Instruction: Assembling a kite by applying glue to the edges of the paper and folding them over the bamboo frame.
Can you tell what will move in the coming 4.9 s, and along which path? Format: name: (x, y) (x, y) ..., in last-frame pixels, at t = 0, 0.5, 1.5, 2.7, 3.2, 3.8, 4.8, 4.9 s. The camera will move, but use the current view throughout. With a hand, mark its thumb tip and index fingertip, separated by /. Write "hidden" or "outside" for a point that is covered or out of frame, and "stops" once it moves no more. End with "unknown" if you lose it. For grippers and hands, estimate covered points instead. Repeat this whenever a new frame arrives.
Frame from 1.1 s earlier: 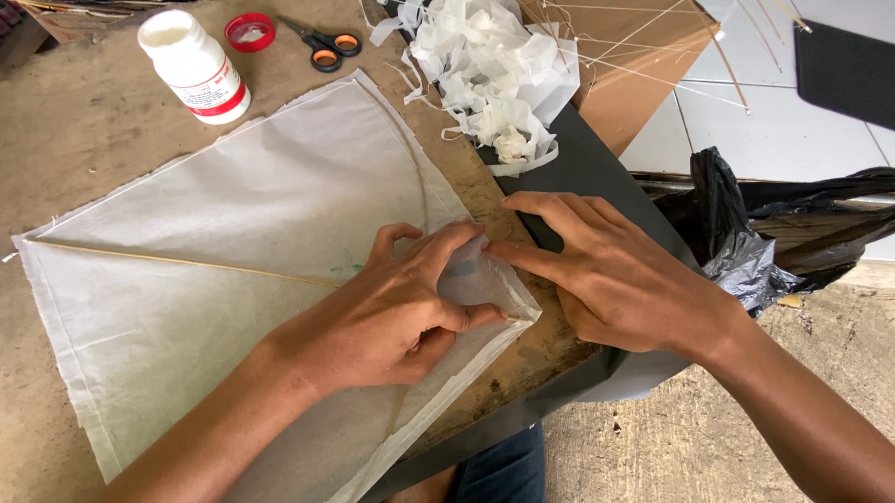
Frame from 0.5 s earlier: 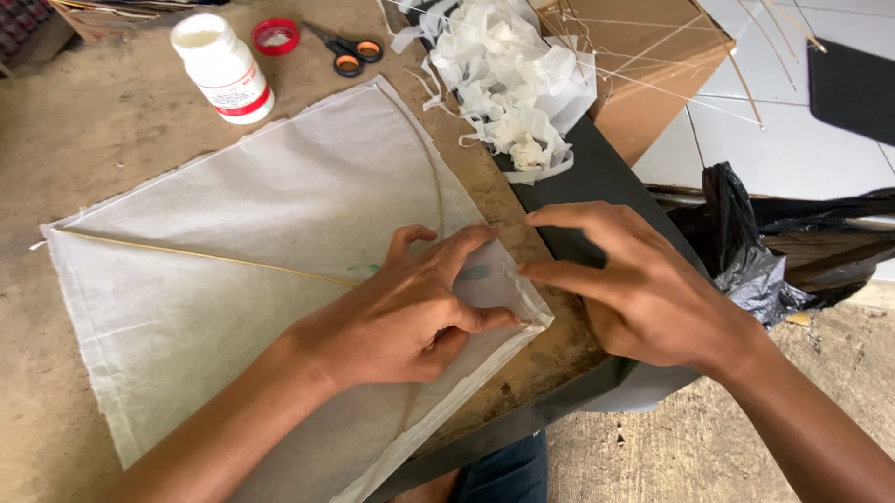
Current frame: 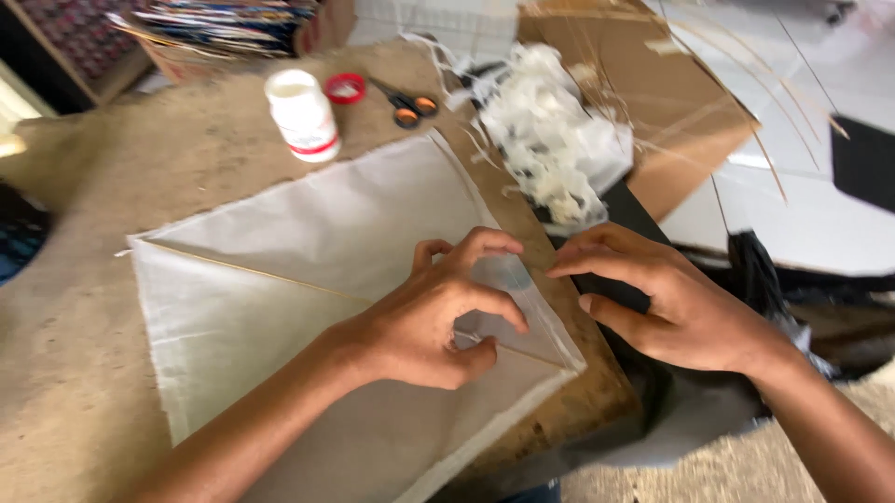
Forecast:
left hand: (482, 345)/(513, 348) (328, 168)/(292, 163) (320, 153)/(287, 151) (491, 279)/(489, 234) (499, 288)/(503, 262) stops
right hand: (581, 302)/(543, 277) (336, 145)/(311, 87) (296, 129)/(294, 108) (532, 265)/(505, 245) (570, 289)/(533, 306) (569, 286)/(525, 300) (577, 296)/(534, 309) (577, 292)/(529, 302)

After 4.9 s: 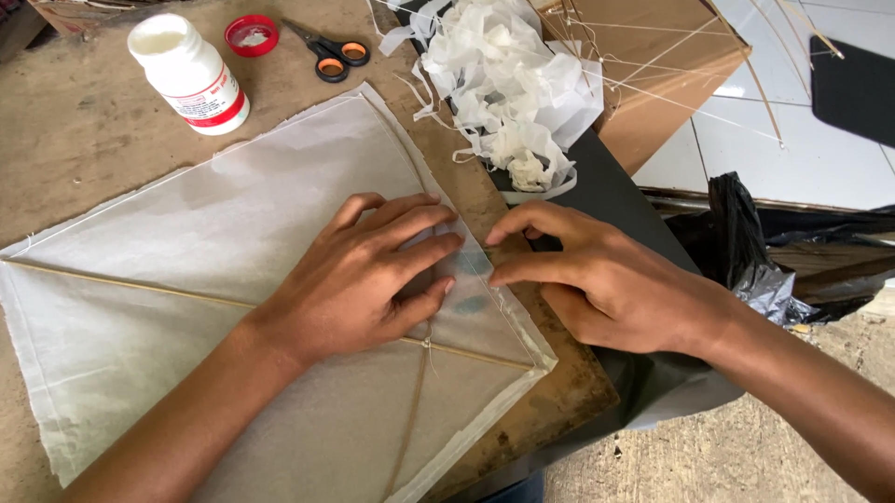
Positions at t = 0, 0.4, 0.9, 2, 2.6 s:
left hand: (449, 280)/(454, 249) (451, 280)/(459, 245) (451, 281)/(458, 244) (447, 282)/(454, 227) (448, 281)/(451, 227)
right hand: (546, 275)/(489, 293) (555, 283)/(493, 299) (560, 285)/(505, 312) (550, 268)/(464, 242) (560, 278)/(487, 280)

